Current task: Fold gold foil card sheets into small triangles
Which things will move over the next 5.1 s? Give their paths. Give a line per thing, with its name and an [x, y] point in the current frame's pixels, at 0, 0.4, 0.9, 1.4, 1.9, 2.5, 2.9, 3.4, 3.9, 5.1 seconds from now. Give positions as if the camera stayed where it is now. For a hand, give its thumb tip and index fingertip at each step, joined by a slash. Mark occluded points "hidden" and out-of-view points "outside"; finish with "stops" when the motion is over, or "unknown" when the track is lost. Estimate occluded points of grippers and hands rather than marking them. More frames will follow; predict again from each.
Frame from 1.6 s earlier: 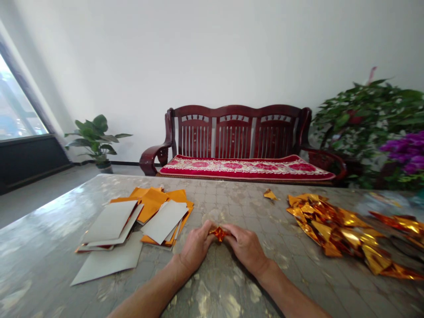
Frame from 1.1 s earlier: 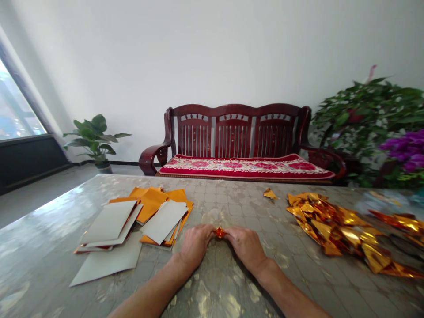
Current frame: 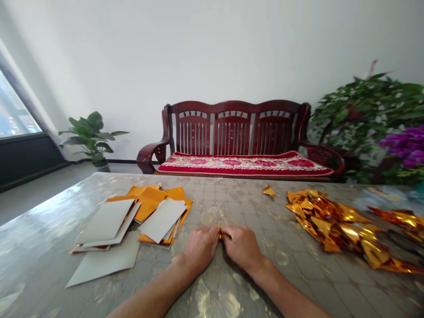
left hand: [216, 234]/[216, 240] [219, 241]/[220, 245] [215, 233]/[217, 239] [216, 232]/[218, 236] [218, 238]/[219, 243] [210, 227]/[210, 235] [212, 228]/[211, 236] [213, 229]/[219, 231] [211, 228]/[216, 232] [205, 231]/[216, 234]
right hand: [225, 233]/[222, 239] [227, 236]/[225, 245] [228, 232]/[222, 237] [227, 231]/[219, 232] [226, 234]/[220, 239] [228, 229]/[219, 219] [226, 229]/[219, 220] [228, 232]/[222, 234] stops

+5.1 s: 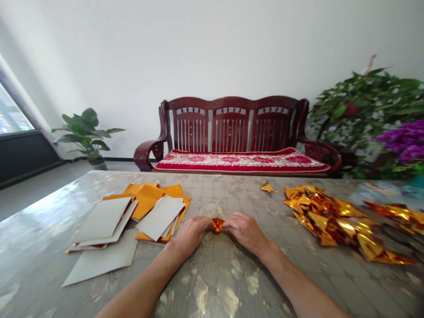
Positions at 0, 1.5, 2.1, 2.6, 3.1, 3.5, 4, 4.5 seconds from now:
folded gold foil triangle: [217, 224] [217, 226] [218, 217] [223, 210] [234, 205] [284, 185] [277, 191] [277, 191]
left hand: [203, 228]/[214, 230] [210, 229]/[216, 234] [208, 220]/[211, 208] [204, 230]/[210, 214] [203, 237]/[209, 230] [202, 236]/[208, 231] [202, 236]/[207, 232] [186, 225]/[191, 212]
right hand: [223, 227]/[221, 229] [221, 226]/[215, 229] [227, 221]/[223, 223] [233, 217]/[231, 218] [245, 211]/[242, 212] [293, 193]/[290, 192] [276, 210]/[269, 209] [249, 211]/[244, 207]

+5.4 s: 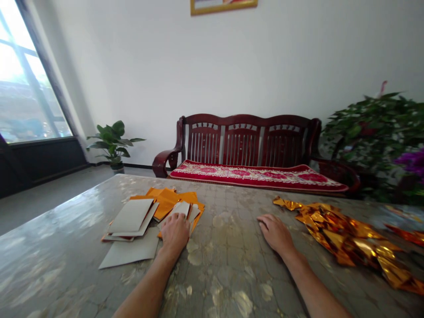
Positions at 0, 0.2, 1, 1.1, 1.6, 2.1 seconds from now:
small gold foil sheet with white back: [179, 213] [181, 212] [193, 213] [205, 217] [222, 228] [227, 223]
left hand: [185, 220]/[185, 218] [186, 220]/[184, 217] [194, 220]/[195, 222] [203, 224]/[204, 227] [209, 226]/[211, 229] [214, 236]/[219, 233]
right hand: [263, 222]/[257, 219] [262, 222]/[257, 219] [262, 223]/[257, 217] [259, 226]/[253, 212] [242, 243]/[232, 225] [240, 234]/[238, 237]

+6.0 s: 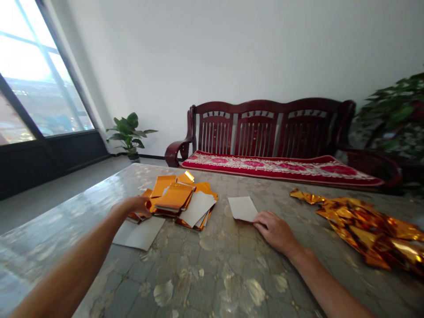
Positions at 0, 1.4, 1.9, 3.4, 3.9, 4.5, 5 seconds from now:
thin stack of gold foil sheets: hidden [137, 194] [174, 191] stops

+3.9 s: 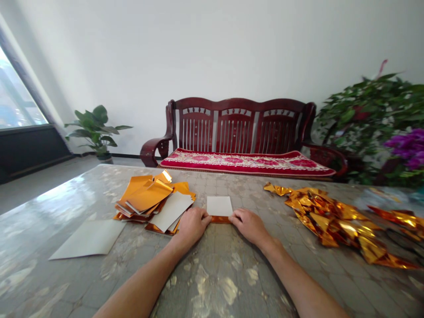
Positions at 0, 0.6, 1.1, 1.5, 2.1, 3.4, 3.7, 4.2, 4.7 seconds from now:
small gold foil sheet with white back: [219, 208] [220, 208] [220, 209] [220, 209] [220, 208] [217, 212] [213, 211] [212, 219] [221, 229]
left hand: [209, 216]/[206, 222] [209, 216]/[205, 220] [208, 216]/[204, 220] [208, 216]/[204, 220] [209, 216]/[205, 218] [215, 233]/[217, 234] [214, 235]/[217, 235] [223, 241]/[232, 237] [214, 222]/[220, 212]
right hand: [231, 216]/[233, 223] [230, 216]/[235, 221] [230, 217]/[236, 222] [231, 217]/[236, 222] [230, 216]/[237, 221] [234, 216]/[236, 212] [241, 211]/[240, 213] [230, 218]/[231, 214] [228, 224]/[224, 215]

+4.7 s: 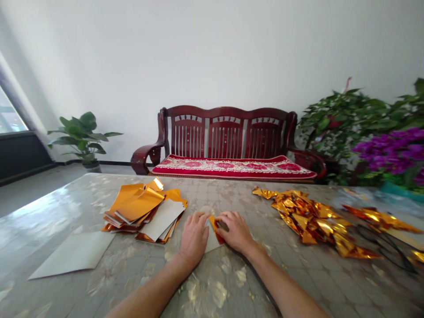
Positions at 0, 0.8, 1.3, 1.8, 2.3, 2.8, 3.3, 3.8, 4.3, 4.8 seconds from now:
small gold foil sheet with white back: [212, 234] [210, 240] [210, 205] [217, 217] stops
left hand: [205, 228]/[211, 217] [208, 222]/[208, 222] [206, 209]/[210, 210] [212, 228]/[215, 227] [211, 226]/[211, 232] [208, 225]/[205, 235] [207, 225]/[203, 233] [207, 224]/[200, 230] [208, 225]/[202, 225] [214, 235]/[215, 237]
right hand: [218, 228]/[215, 220] [220, 230]/[213, 221] [227, 212]/[224, 213] [227, 231]/[226, 232] [227, 229]/[227, 232] [227, 227]/[227, 231] [228, 226]/[230, 232] [229, 226]/[231, 232] [229, 226]/[232, 231] [223, 232]/[218, 232]

